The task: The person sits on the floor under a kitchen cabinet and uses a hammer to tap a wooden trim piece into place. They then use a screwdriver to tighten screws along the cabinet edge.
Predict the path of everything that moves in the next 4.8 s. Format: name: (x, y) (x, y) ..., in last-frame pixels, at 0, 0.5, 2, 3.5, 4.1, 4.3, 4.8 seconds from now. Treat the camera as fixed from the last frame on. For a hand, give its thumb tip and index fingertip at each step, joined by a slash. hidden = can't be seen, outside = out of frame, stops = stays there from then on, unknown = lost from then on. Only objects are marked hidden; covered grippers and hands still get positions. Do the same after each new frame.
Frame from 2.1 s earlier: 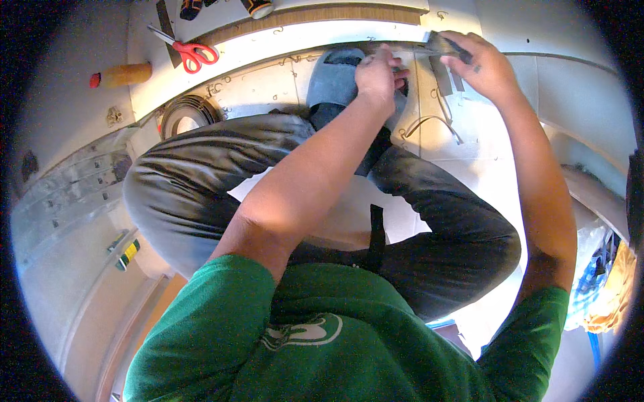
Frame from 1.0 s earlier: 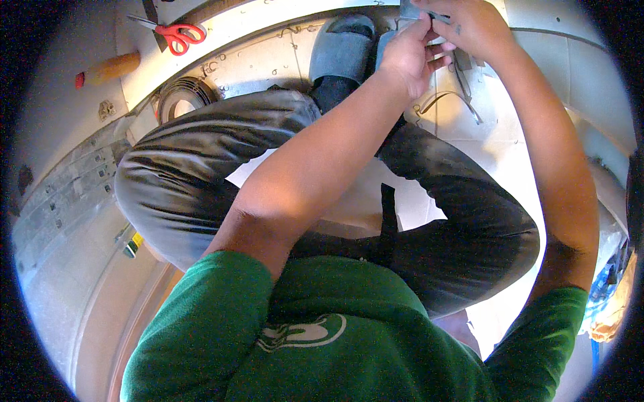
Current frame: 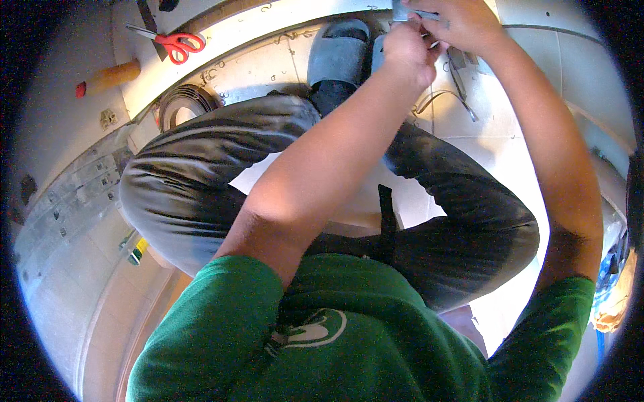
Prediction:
flat metal scraper blade: (415, 14) (398, 12) (448, 16) (392, 12) (390, 12) stops
left hand: (410, 12)/(423, 15) (392, 15)/(408, 16) (439, 17)/(452, 21) (389, 10)/(406, 14) (388, 13)/(397, 11) (386, 13)/(395, 13) (377, 7)/(390, 6)
right hand: (429, 22)/(412, 7) (417, 24)/(398, 9) (455, 29)/(440, 10) (412, 27)/(399, 10) (405, 25)/(400, 12) (403, 26)/(395, 12) (399, 25)/(394, 6)

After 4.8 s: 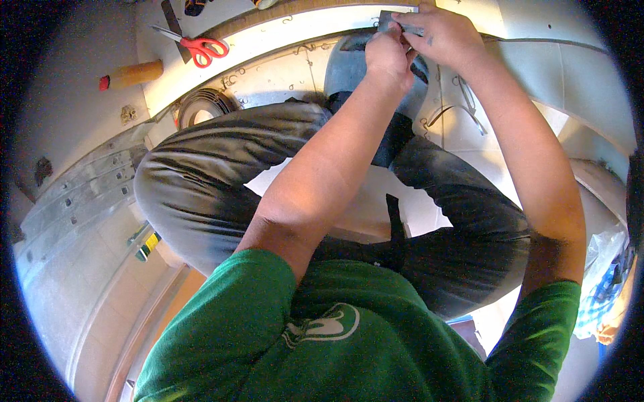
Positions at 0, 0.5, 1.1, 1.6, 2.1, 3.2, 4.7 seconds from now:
flat metal scraper blade: (399, 25) (398, 31) (393, 26) (391, 34) (388, 25) (388, 30) (384, 30)
left hand: (390, 22)/(403, 22) (393, 32)/(404, 30) (386, 23)/(395, 25) (383, 32)/(395, 32) (380, 22)/(390, 25) (382, 28)/(391, 29) (375, 29)/(386, 27)
right hand: (410, 40)/(406, 22) (408, 40)/(398, 23) (403, 34)/(394, 18) (400, 45)/(389, 26) (399, 37)/(388, 18) (398, 39)/(387, 21) (392, 41)/(383, 21)

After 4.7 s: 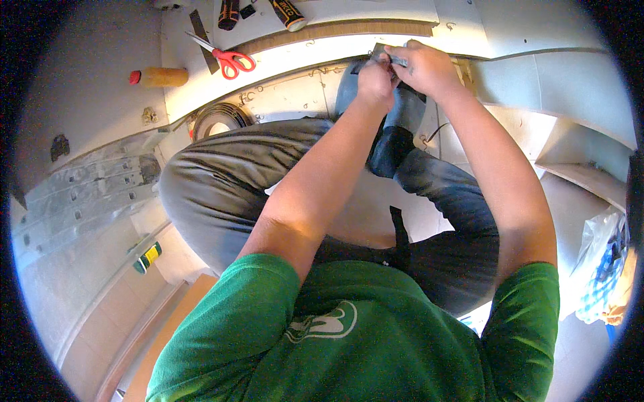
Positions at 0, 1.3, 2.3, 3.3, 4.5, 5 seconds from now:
flat metal scraper blade: (388, 56) (382, 64) (375, 54) (370, 55) (363, 55) (361, 68)
left hand: (381, 55)/(390, 54) (373, 63)/(384, 60) (371, 52)/(379, 52) (367, 55)/(374, 57) (358, 54)/(367, 53) (362, 67)/(375, 70)
right hand: (396, 66)/(388, 49) (390, 74)/(382, 56) (383, 62)/(376, 48) (379, 67)/(372, 52) (370, 66)/(364, 53) (375, 79)/(371, 63)

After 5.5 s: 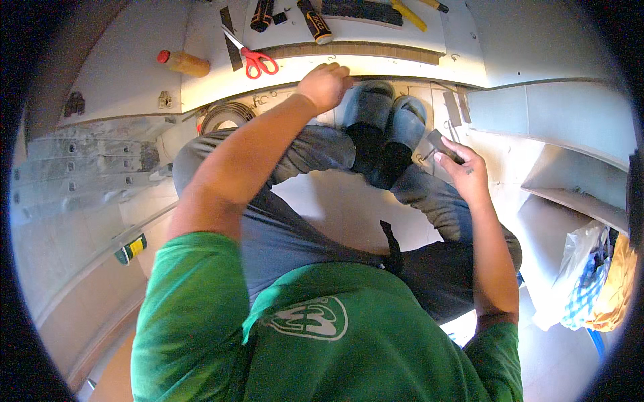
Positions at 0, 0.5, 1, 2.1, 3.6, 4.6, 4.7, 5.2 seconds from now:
flat metal scraper blade: (445, 147) (443, 139) (445, 136) (465, 174) (442, 89) (449, 85) stops
left hand: (344, 89)/(341, 88) (356, 110)/(357, 75) (346, 109)/(322, 73) (357, 143)/(343, 129) (211, 133)/(205, 117) (216, 131)/(209, 116) stops
right hand: (437, 155)/(443, 137) (436, 148)/(442, 133) (439, 144)/(443, 128) (459, 185)/(464, 169) (461, 86)/(461, 84) (475, 84)/(469, 79) stops

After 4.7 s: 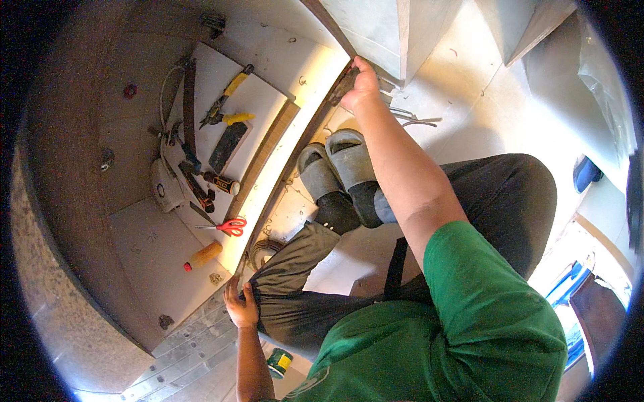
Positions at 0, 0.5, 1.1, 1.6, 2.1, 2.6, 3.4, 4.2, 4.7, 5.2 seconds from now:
flat metal scraper blade: (343, 87) (342, 87) (343, 87) (347, 93) (346, 99) (338, 109) (346, 105) (333, 106) (337, 107) (333, 112)
right hand: (355, 57)/(347, 61) (354, 60)/(348, 60) (352, 59)/(352, 64) (347, 68)/(351, 61) (346, 76)/(343, 67) (343, 87)/(334, 83) (348, 85)/(343, 89) (336, 79)/(331, 81) (335, 85)/(338, 83) (335, 90)/(333, 90)

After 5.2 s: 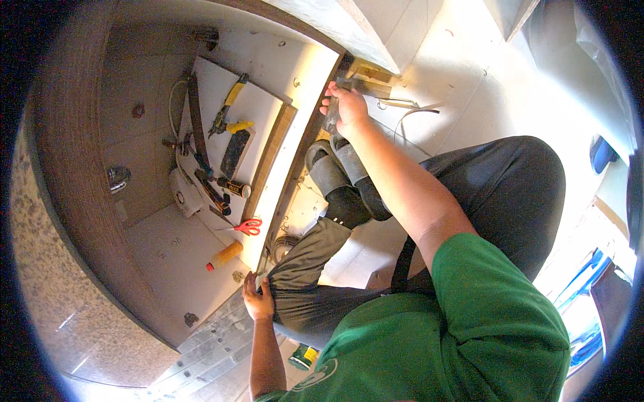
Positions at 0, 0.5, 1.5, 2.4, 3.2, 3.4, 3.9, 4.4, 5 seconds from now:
flat metal scraper blade: (333, 109) (329, 110) (330, 107) (328, 104) (329, 103) (328, 103) (329, 101) (328, 102) (332, 90)
right hand: (332, 87)/(330, 86) (330, 87)/(324, 87) (328, 80)/(322, 85) (341, 76)/(324, 77) (339, 76)/(325, 77) (340, 74)/(323, 75) (340, 72)/(327, 75) (337, 74)/(324, 76) (345, 61)/(329, 61)

